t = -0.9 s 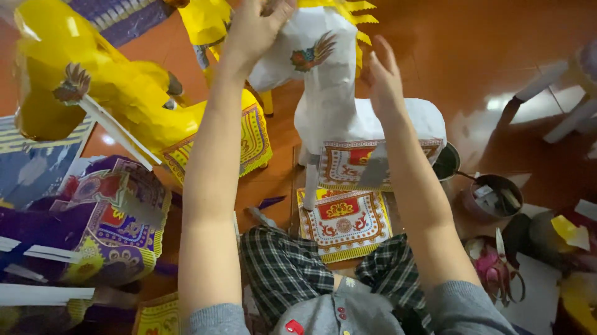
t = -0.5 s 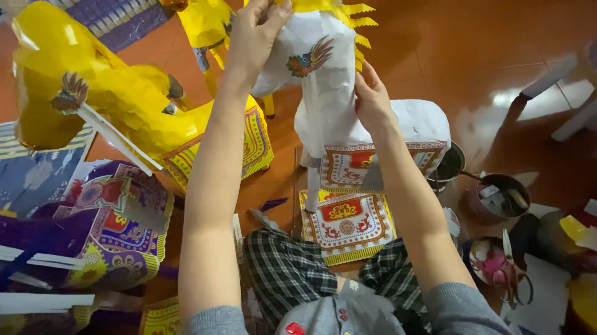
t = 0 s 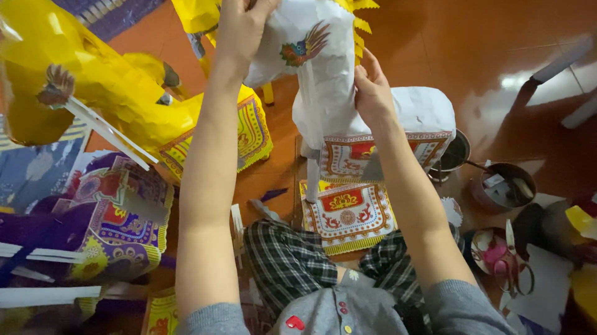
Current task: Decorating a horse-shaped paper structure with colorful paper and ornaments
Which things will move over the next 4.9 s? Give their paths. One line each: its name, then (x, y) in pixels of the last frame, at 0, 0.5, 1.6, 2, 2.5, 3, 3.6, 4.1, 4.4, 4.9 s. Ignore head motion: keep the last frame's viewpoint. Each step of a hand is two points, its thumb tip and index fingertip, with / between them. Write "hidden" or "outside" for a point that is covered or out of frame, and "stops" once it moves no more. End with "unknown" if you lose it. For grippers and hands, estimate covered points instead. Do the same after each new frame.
white paper horse with yellow mane: (343, 107) (353, 116) (360, 111) (358, 131) (366, 129) (353, 145) (353, 130) (365, 126) (361, 125) (355, 131)
long dark-handled glue brush: hidden (448, 164) (448, 164) (448, 164) (448, 164) (448, 164) (426, 166) (442, 89) (442, 84) (462, 116)
left hand: outside/(266, 2) (249, 105)/(250, 101) (373, 177)/(365, 161) (328, 207)/(322, 207) (321, 189)/(316, 193) (312, 197)/(301, 192) (315, 197)/(302, 187) (317, 196)/(308, 185) (316, 192)/(309, 193) (319, 195)/(306, 191)
right hand: (353, 66)/(362, 48) (346, 200)/(346, 208) (389, 175)/(392, 155) (376, 177)/(395, 161) (390, 159)/(405, 152) (458, 172)/(462, 173) (432, 178)/(429, 174) (435, 142)/(432, 127) (435, 135)/(433, 120) (462, 137)/(467, 128)

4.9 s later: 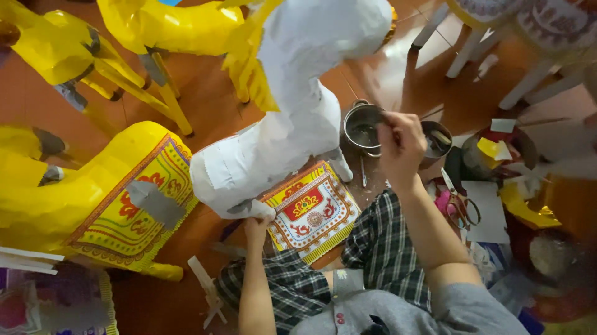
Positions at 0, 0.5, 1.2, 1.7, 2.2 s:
white paper horse with yellow mane: (285, 140) (272, 142) (272, 142) (277, 150) (301, 132)
long dark-handled glue brush: (378, 102) (378, 138) (372, 149) (369, 167) (273, 202)
left hand: (274, 214)/(259, 214) (272, 233)/(264, 226) (273, 232)/(266, 224) (278, 205)/(273, 211) (275, 210)/(267, 209)
right hand: (386, 122)/(387, 113) (388, 140)/(388, 140) (371, 171)/(369, 165) (371, 187)/(376, 175) (287, 219)/(286, 211)

